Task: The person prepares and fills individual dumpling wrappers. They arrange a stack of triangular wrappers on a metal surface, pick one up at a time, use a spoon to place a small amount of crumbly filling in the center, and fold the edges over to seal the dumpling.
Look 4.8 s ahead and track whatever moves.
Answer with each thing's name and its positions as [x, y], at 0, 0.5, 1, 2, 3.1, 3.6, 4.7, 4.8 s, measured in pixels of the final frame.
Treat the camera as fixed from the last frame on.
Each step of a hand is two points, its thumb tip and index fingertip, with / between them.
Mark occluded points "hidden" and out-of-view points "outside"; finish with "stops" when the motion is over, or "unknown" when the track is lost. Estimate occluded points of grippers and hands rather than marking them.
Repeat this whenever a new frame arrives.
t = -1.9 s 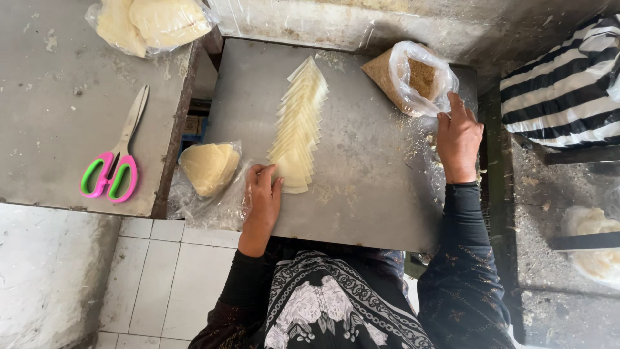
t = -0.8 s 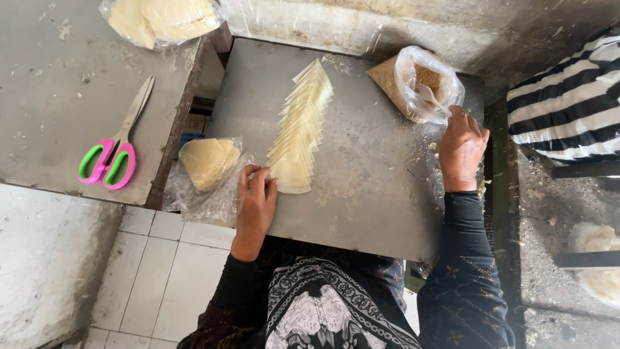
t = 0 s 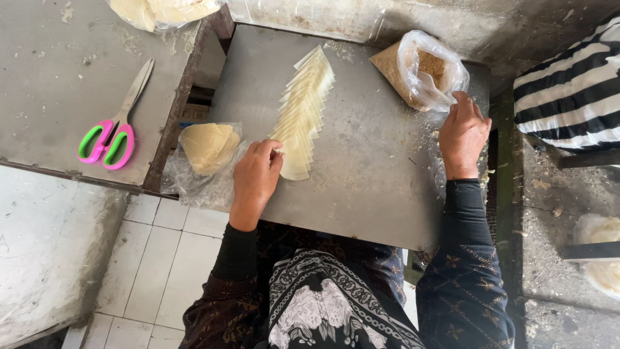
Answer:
white plastic spoon: [438, 93] [441, 91] [440, 94] [455, 88] [384, 178] [388, 178] [449, 101] [449, 101]
triangular dumpling wrapper: [294, 162] [371, 132] [356, 173] [357, 172] stops
left hand: [281, 154]/[278, 145] [354, 130]/[350, 123] [337, 172]/[334, 167] [335, 178]/[332, 172] [336, 176]/[333, 169] stops
right hand: [455, 108]/[457, 92] [458, 107]/[459, 91] [457, 107]/[459, 92] [480, 106]/[494, 97] [415, 187]/[419, 178] [417, 187]/[422, 180] [470, 112]/[477, 92] [448, 132]/[452, 112]

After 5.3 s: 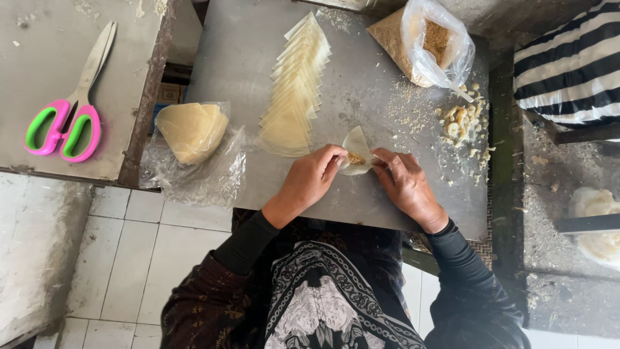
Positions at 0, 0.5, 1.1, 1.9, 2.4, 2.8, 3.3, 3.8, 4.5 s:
left hand: [339, 160]/[342, 153] [343, 163]/[347, 149] [342, 166]/[344, 152] [345, 176]/[346, 159] [348, 171]/[346, 157] [347, 163]/[351, 153] [347, 154]/[346, 145] stops
right hand: [376, 171]/[376, 150] [373, 159]/[373, 138] [360, 167]/[364, 149] [361, 176]/[357, 159] [362, 173]/[355, 157] [363, 162]/[361, 152] [359, 166]/[359, 156] [359, 163]/[361, 151] [360, 157]/[361, 148]

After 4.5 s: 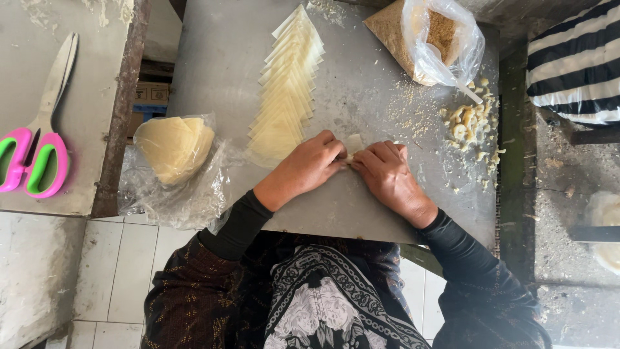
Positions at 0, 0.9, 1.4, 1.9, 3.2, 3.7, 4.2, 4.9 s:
triangular dumpling wrapper: [352, 154] [352, 152] [349, 150] [349, 137] [344, 114] hidden hidden hidden
triangular dumpling wrapper: hidden hidden hidden hidden hidden [279, 150] [279, 150] [271, 134]
left hand: [342, 167]/[338, 158] [345, 154]/[339, 149] [342, 155]/[339, 148] [342, 140]/[341, 133] [321, 116]/[322, 102] [265, 164]/[258, 150] [260, 156]/[247, 144] [262, 140]/[255, 132]
right hand: [356, 167]/[356, 157] [357, 161]/[358, 151] [358, 160]/[355, 148] [370, 149]/[356, 123] [355, 121]/[349, 103] outside [561, 66]/[574, 44] [265, 162]/[263, 134]

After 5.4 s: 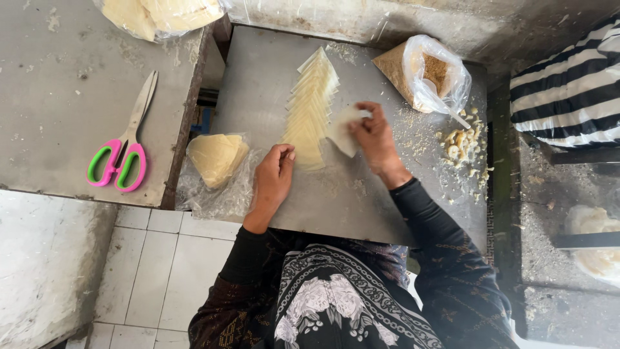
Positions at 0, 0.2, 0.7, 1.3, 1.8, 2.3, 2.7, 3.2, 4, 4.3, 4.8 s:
white plastic spoon: [447, 106] [447, 106] [447, 106] [445, 98] [441, 96] [462, 93] [393, 150] [384, 154] [451, 90] [448, 101] [448, 101]
triangular dumpling wrapper: [345, 130] [391, 106] [370, 144] [373, 153] stops
left hand: [293, 153]/[292, 148] [308, 153]/[307, 149] [357, 142]/[354, 141] [360, 153]/[355, 146] [359, 151]/[355, 146] [358, 152]/[354, 147] [357, 151]/[352, 146] [356, 150]/[352, 145] [355, 146]/[353, 142] [356, 149]/[355, 140] [359, 154]/[358, 146]
right hand: [352, 123]/[358, 104] [392, 109]/[403, 87] [372, 159]/[378, 133] [454, 111]/[462, 102] [458, 108]/[456, 103] [485, 115]/[482, 110] [423, 159]/[419, 154] [420, 167]/[413, 157] [471, 103]/[471, 97] [402, 163]/[402, 149] [389, 164]/[386, 155]

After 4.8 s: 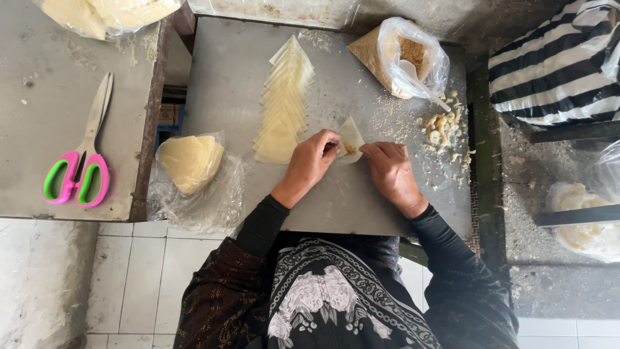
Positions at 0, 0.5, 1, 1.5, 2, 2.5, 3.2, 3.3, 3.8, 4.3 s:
triangular dumpling wrapper: [350, 143] [347, 140] [347, 140] [348, 138] [347, 133] stops
left hand: [337, 148]/[336, 139] [340, 153]/[339, 141] [342, 163]/[341, 149] [342, 158]/[340, 150] [340, 139]/[337, 129] [340, 144]/[339, 137] [340, 136]/[335, 134] [340, 136]/[335, 133] [341, 131]/[336, 128] [340, 130]/[336, 129]
right hand: [368, 156]/[364, 147] [354, 156]/[353, 143] [357, 165]/[351, 153] [355, 160]/[352, 147] [353, 142]/[351, 133] [351, 143]/[348, 137] [348, 143]/[348, 133] [349, 143]/[349, 136] [352, 138]/[352, 130] [353, 134]/[351, 125]

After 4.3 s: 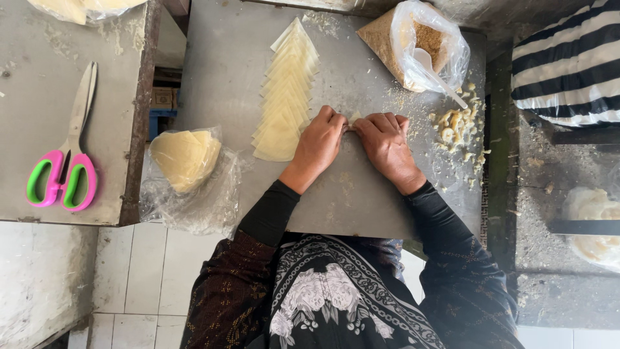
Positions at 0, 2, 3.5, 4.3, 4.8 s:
white plastic spoon: [440, 81] [440, 81] [440, 81] [437, 74] [452, 64]
triangular dumpling wrapper: hidden [281, 144] [349, 127] stops
left hand: [345, 126]/[341, 124] [261, 150]/[254, 137] [333, 125]/[329, 120] stops
right hand: [359, 132]/[357, 121] [619, 51]/[610, 48] [370, 129]/[372, 116] [455, 92]/[450, 81] [479, 82]/[476, 79]

